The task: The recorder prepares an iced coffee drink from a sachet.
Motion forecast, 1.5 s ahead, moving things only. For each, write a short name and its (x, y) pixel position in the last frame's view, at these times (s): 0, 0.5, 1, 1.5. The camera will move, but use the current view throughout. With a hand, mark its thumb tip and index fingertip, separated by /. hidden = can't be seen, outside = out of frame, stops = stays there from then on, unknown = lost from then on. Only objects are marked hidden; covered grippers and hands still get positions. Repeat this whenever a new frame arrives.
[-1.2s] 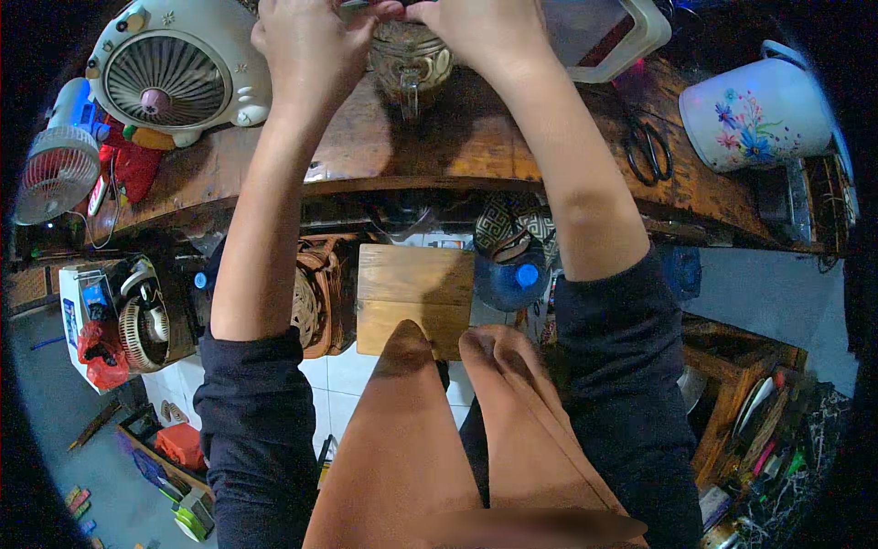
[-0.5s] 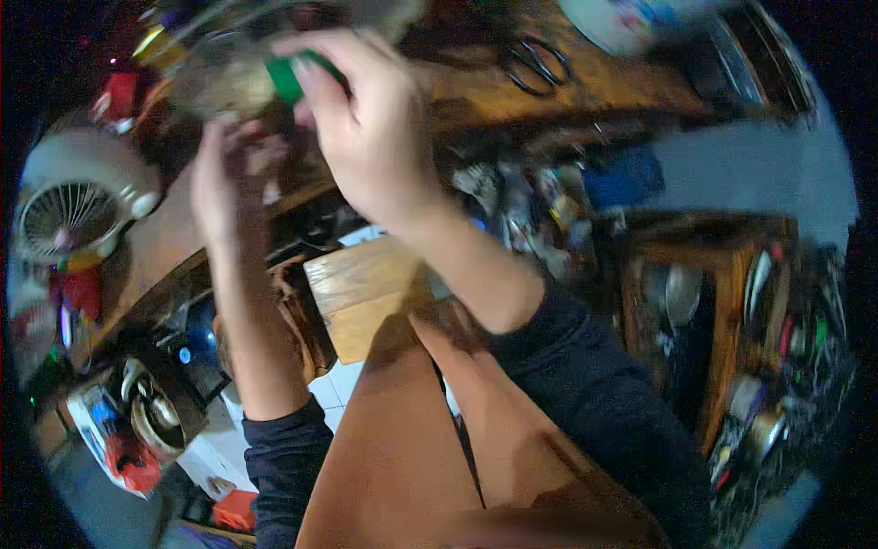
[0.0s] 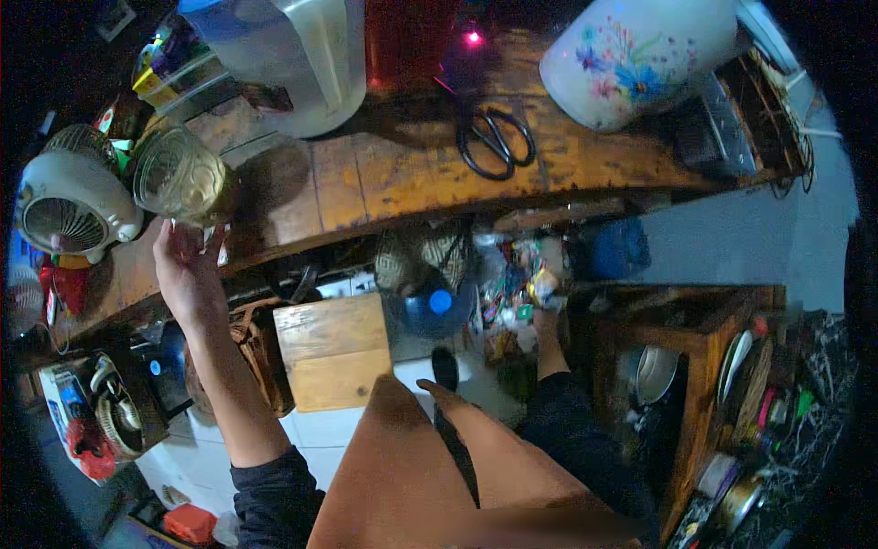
clear glass mug: (184, 178) (182, 293) (217, 349) (331, 335)
left hand: (165, 238)/(179, 234) (177, 372)/(182, 344) (219, 411)/(220, 378) (315, 393)/(328, 364)

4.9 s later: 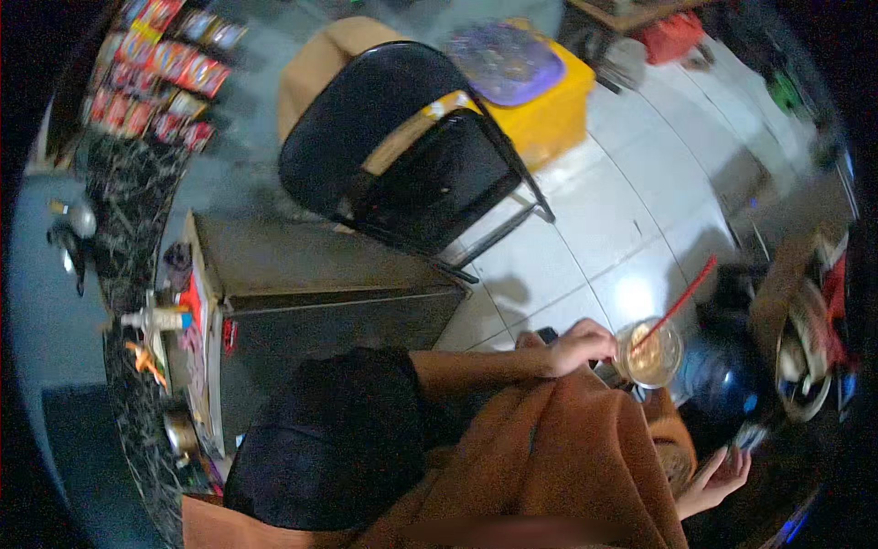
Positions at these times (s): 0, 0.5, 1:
clear glass mug: (648, 353) (621, 250) (576, 108)
red straw: (675, 306) (622, 191) (556, 68)
left hand: (611, 351)/(611, 364) (579, 270)/(587, 279) (556, 136)/(569, 147)
right hand: (727, 452)/(747, 449) (776, 329)/(787, 305) (750, 163)/(746, 151)

